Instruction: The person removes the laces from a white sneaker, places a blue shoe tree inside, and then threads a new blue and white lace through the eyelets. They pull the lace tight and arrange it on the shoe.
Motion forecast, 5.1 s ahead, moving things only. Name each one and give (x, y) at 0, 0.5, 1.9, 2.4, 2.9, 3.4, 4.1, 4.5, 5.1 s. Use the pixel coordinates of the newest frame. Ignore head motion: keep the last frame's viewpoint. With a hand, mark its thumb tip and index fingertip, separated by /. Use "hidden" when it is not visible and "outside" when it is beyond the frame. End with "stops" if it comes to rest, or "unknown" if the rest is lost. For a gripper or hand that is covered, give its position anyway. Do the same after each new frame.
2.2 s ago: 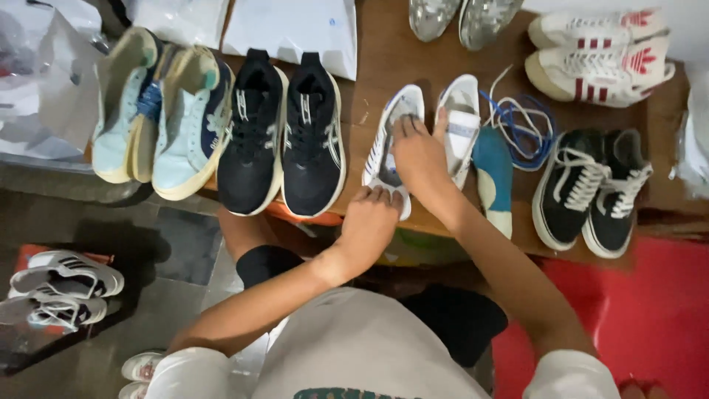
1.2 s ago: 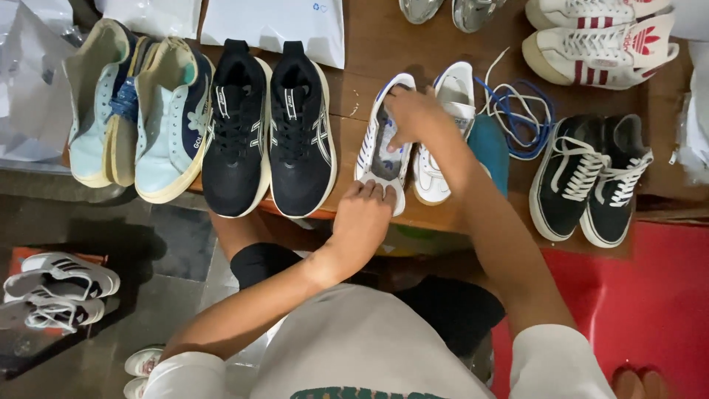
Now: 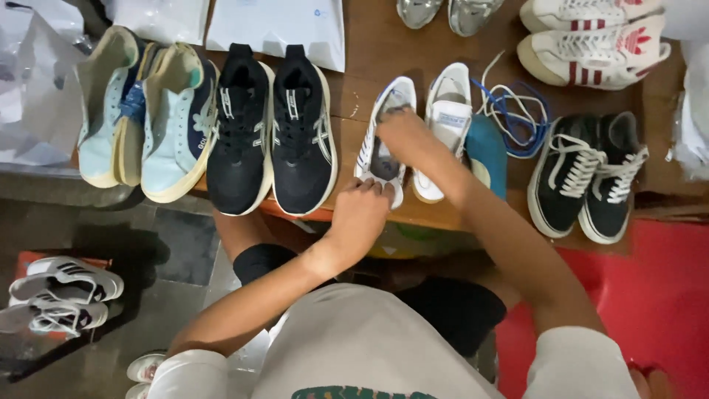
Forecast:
left hand: (378, 197)/(384, 192) (377, 197)/(383, 192) (375, 186)/(384, 192) (377, 180)/(384, 188) (375, 187)/(380, 197) (375, 182)/(380, 186) (401, 147)/(408, 128) (411, 133)/(404, 112) (392, 147)/(390, 128)
right hand: (389, 139)/(388, 140) (392, 148)/(382, 137) (393, 150)/(382, 153) (391, 154)/(374, 155) (401, 139)/(394, 124) (401, 129)/(387, 117) (422, 144)/(414, 111) (412, 129)/(414, 91) (403, 112)/(407, 123)

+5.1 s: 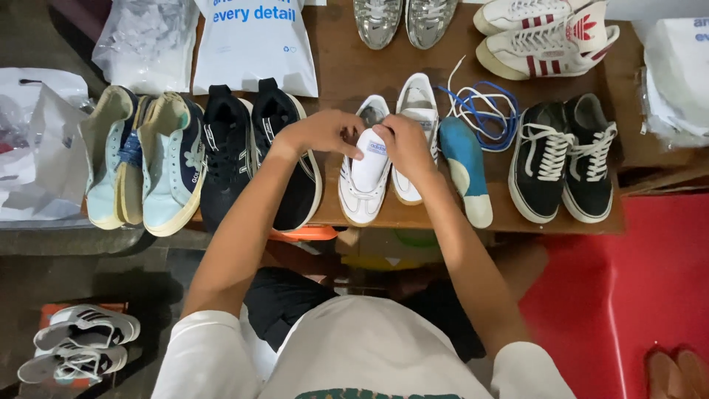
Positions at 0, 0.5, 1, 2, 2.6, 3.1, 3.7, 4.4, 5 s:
white sneaker with blue stripes: (364, 164) (367, 164) (361, 155) stops
insole with blue underside and logo-print top: (465, 171) (465, 171) (460, 150) (466, 159) (468, 61) (429, 48) (434, 58) (424, 75) (419, 75)
left hand: (365, 157)/(362, 140) (376, 166)/(363, 113) (418, 134)/(426, 103) (442, 123)/(431, 115) (411, 125)/(418, 95) (407, 121)/(419, 103) (407, 122)/(417, 107) (390, 174)/(357, 142) (383, 202)/(340, 161)
right hand: (373, 124)/(379, 134) (366, 127)/(368, 122) (442, 180)/(480, 154) (485, 160)/(471, 144) (506, 57)/(481, 40) (432, 70)/(412, 87) (434, 71)/(422, 24) (436, 95)/(423, 67) (417, 108)/(413, 96)

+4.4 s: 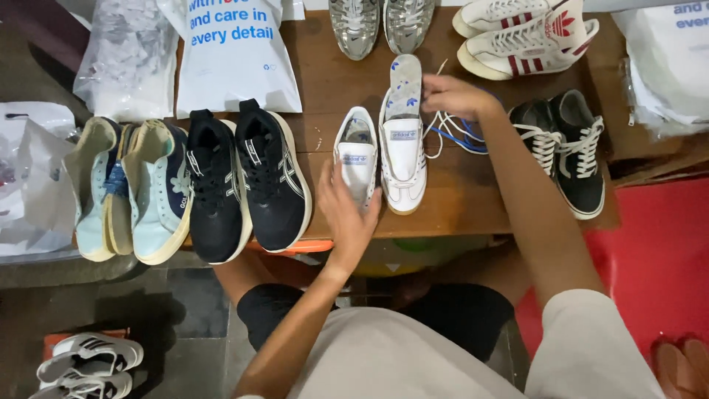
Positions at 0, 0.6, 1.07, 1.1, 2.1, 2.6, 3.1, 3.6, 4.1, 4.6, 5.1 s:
white sneaker with blue stripes: (356, 164) (355, 167) (354, 169) (355, 169) (361, 176) (368, 170) (394, 142) stops
white sneaker with blue stripes: (403, 150) (403, 151) (422, 108) (422, 98) (365, 74) (378, 72) stops
insole with blue underside and logo-print top: (405, 86) (402, 86) (457, 45) (464, 36) (428, 50) stops
blue and white shoelaces: (456, 131) (456, 131) (456, 131) (456, 131) (456, 131) (465, 136) (510, 131) (548, 141) (519, 143) (571, 167) (480, 160)
left hand: (378, 188)/(342, 158) (375, 215)/(329, 177) (372, 213)/(331, 181) (372, 213)/(331, 181) (369, 221)/(337, 183) (373, 221)/(342, 174) (375, 195)/(358, 143) (452, 117)/(462, 109) (409, 143)/(411, 126) (428, 134)/(445, 147) (371, 119)/(384, 118)
right hand: (420, 104)/(406, 77) (403, 118)/(399, 105) (443, 78)/(444, 66) (449, 69)/(451, 55) (401, 69)/(421, 56) (435, 163)/(426, 160) (517, 115)/(519, 112) (497, 116)/(495, 115) (515, 104)/(515, 91) (458, 172)/(452, 168) (581, 143)/(582, 144)

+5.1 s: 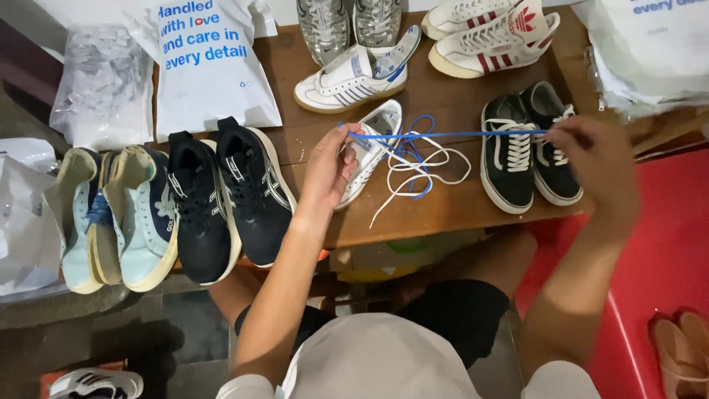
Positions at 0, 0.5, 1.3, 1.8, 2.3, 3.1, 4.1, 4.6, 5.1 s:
blue and white shoelaces: (421, 161) (433, 166) (417, 160) (419, 159) (420, 160) (417, 165) (347, 112) (312, 149) (298, 216)
left hand: (345, 126)/(358, 124) (385, 221)/(410, 177) (384, 196)/(378, 212) (384, 193)/(384, 184) (358, 192)/(360, 191) (376, 221)/(367, 226) unknown
right hand: (550, 131)/(551, 131) (604, 139)/(632, 97) (381, 192)/(381, 190) (383, 197)/(383, 194) (374, 202)/(368, 205) (375, 227)/(391, 236) (586, 74)/(574, 95) (541, 89)/(542, 101) (456, 115)/(461, 129)

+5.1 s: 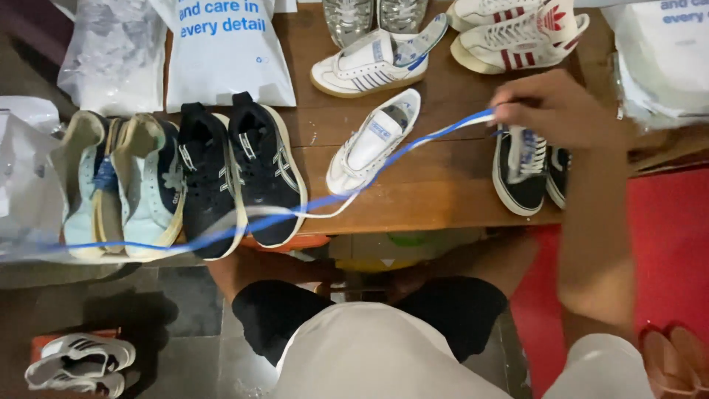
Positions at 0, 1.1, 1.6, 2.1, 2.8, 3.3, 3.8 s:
blue and white shoelaces: (332, 199) (374, 190) (367, 186) (365, 151) (347, 170) (343, 180) (346, 172)
left hand: outside/(36, 174) (378, 167)/(366, 191) (376, 151)/(367, 179) (323, 140)/(330, 161) (347, 146)/(350, 168) (347, 146)/(351, 165) (340, 153)/(343, 169)
right hand: (491, 112)/(494, 127) (418, 156)/(397, 155) (397, 154)/(391, 130) (537, 119)/(553, 81) (464, 141)/(475, 112) (372, 148)/(371, 141) (472, 148)/(443, 143)

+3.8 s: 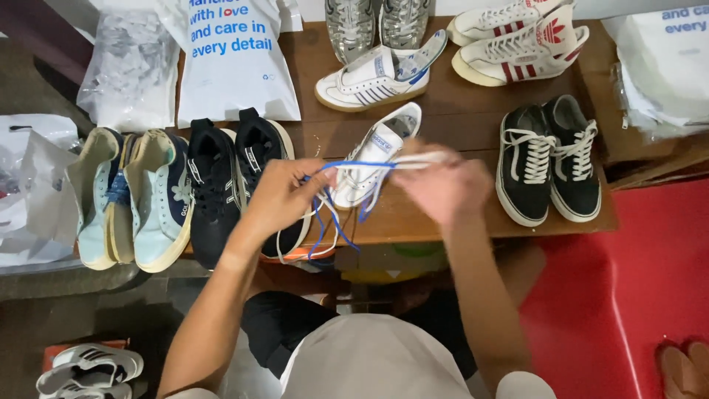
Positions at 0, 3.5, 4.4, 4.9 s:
blue and white shoelaces: (338, 188) (417, 91) (402, 137) (390, 133)
left hand: (332, 170)/(335, 185) (156, 52)/(172, 69) (264, 93)/(278, 109) (236, 103)/(248, 115)
right hand: (461, 162)/(431, 159) (644, 39)/(684, 30) (478, 125)/(474, 138) (421, 124)/(421, 125)

